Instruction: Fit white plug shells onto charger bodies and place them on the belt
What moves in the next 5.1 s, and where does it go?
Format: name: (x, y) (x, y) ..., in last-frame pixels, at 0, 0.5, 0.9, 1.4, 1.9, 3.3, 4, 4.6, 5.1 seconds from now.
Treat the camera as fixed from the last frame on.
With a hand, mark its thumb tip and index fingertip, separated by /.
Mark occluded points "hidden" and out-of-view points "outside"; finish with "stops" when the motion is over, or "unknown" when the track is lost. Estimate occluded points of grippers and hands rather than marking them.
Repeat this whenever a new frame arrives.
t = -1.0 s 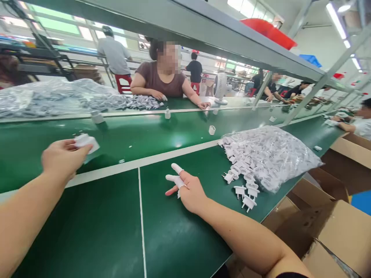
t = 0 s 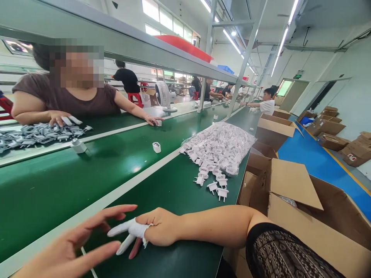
white charger body: (157, 147) (157, 147) (157, 147) (157, 147) (157, 147) (79, 189) (127, 257) (129, 255) (131, 252)
white two-pin plug shell: hidden hidden hidden hidden hidden (178, 166) (135, 220) (126, 232) (125, 238)
right hand: (125, 236)/(114, 253) (119, 226)/(112, 241) (117, 231)/(110, 253) (115, 232)/(116, 258) (114, 236)/(122, 255) (180, 170)/(177, 165) (134, 236)/(127, 213) (127, 245)/(131, 224) (127, 242)/(126, 224)

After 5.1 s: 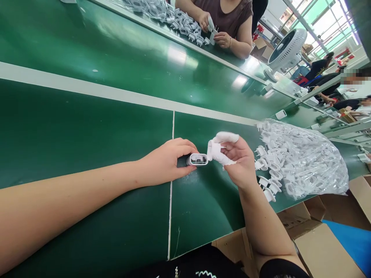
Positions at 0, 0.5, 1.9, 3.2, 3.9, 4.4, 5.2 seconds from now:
white charger body: (198, 160) (188, 161) (183, 164) (201, 165) (201, 143) (152, 68) outside
white two-pin plug shell: (212, 151) (195, 160) (191, 162) (201, 157) (188, 131) (140, 62) hidden
white charger body: (281, 114) (281, 114) (281, 114) (281, 114) (281, 114) (281, 114) (233, 95)
white two-pin plug shell: hidden hidden hidden hidden hidden (254, 143) (246, 145)
left hand: (197, 167)/(199, 161) (196, 166)/(198, 161) (196, 166)/(199, 164) (198, 168)/(205, 158) (197, 148)/(190, 137) (165, 72)/(144, 75) (229, 102)/(222, 96)
right hand: (213, 155)/(219, 143) (202, 160)/(196, 154) (201, 158)/(199, 158) (198, 169)/(206, 153) (227, 139)/(235, 130) (246, 147)/(244, 137) (232, 141)/(232, 140)

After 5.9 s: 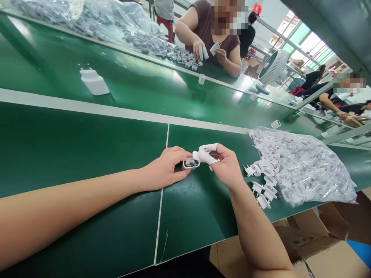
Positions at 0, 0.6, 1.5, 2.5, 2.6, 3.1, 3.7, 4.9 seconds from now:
white charger body: (190, 164) (178, 161) (177, 162) (156, 90) (150, 89) (125, 84) stops
white two-pin plug shell: (198, 156) (176, 157) (180, 160) (155, 86) (150, 86) (124, 76) (124, 76) hidden
left hand: (193, 172)/(197, 161) (190, 168)/(190, 165) (191, 168)/(191, 165) (161, 96)/(154, 90) (153, 95)/(147, 91) (169, 136)/(164, 116) (177, 153)/(183, 144) (186, 159)/(185, 155)
right hand: (199, 155)/(202, 150) (192, 160)/(187, 157) (190, 160)/(190, 154) (239, 147)/(251, 145) (239, 148)/(250, 146) (233, 157)/(235, 147) (209, 155)/(204, 151) (214, 154)/(213, 144)

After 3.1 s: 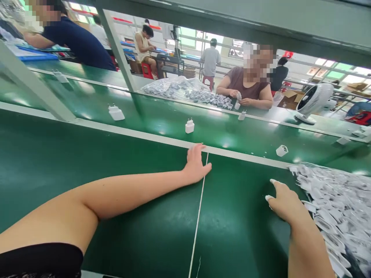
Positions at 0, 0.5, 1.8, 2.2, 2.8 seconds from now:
left hand: (208, 164)/(206, 148) (214, 180)/(219, 172) (221, 187)/(220, 182) stops
right hand: (270, 193)/(271, 181) (243, 187)/(237, 181) (247, 186)/(246, 175) (311, 191)/(321, 192) (297, 191)/(307, 188)

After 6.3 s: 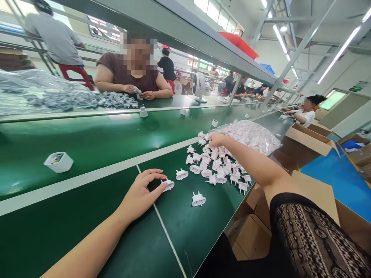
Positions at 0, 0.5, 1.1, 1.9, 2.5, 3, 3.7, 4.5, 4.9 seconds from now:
white charger body: (59, 162) (59, 162) (111, 168) (171, 191) (164, 195) (158, 197) (153, 180) (104, 150) (104, 150)
white two-pin plug shell: hidden hidden (175, 171) (157, 183) (127, 188) (127, 197) (147, 180) (100, 144) (100, 144)
white charger body: (214, 123) (214, 123) (214, 123) (214, 123) (214, 123) (214, 123) (214, 123) (214, 123) (165, 135)
white two-pin plug shell: (168, 185) (166, 186) (166, 186) (166, 186) (166, 186) (166, 186) (166, 186) (179, 171) (179, 167)
left hand: (168, 182)/(166, 180) (124, 167)/(112, 161) (111, 170)/(107, 168) (174, 194)/(173, 186) (173, 193)/(171, 191) (172, 193)/(171, 192) (165, 181)/(162, 176) (165, 139)/(151, 130) (164, 139)/(161, 139)

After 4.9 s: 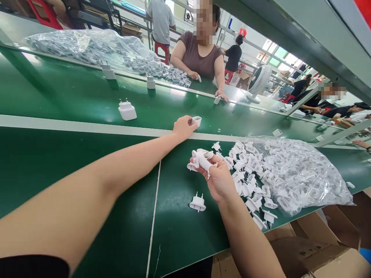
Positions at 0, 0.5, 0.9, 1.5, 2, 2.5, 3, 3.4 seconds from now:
white charger body: (197, 121) (175, 177) (175, 178) (176, 179) (178, 174) (179, 184) (178, 192) (177, 190)
white two-pin plug shell: (194, 161) (174, 171) (163, 174) (164, 176) (168, 175) (157, 188) (150, 196) (148, 197)
left hand: (195, 125)/(193, 124) (171, 186)/(174, 175) (173, 185)/(174, 179) (173, 183)/(174, 180) (165, 182)/(174, 171) (156, 175)/(177, 171) (160, 180)/(177, 177) (158, 166)/(173, 180)
right hand: (195, 162)/(197, 152) (181, 172)/(180, 164) (177, 174)/(170, 170) (176, 174)/(170, 174) (174, 178)/(172, 169) (172, 185)/(164, 175) (169, 189)/(160, 179) (166, 192)/(162, 178)

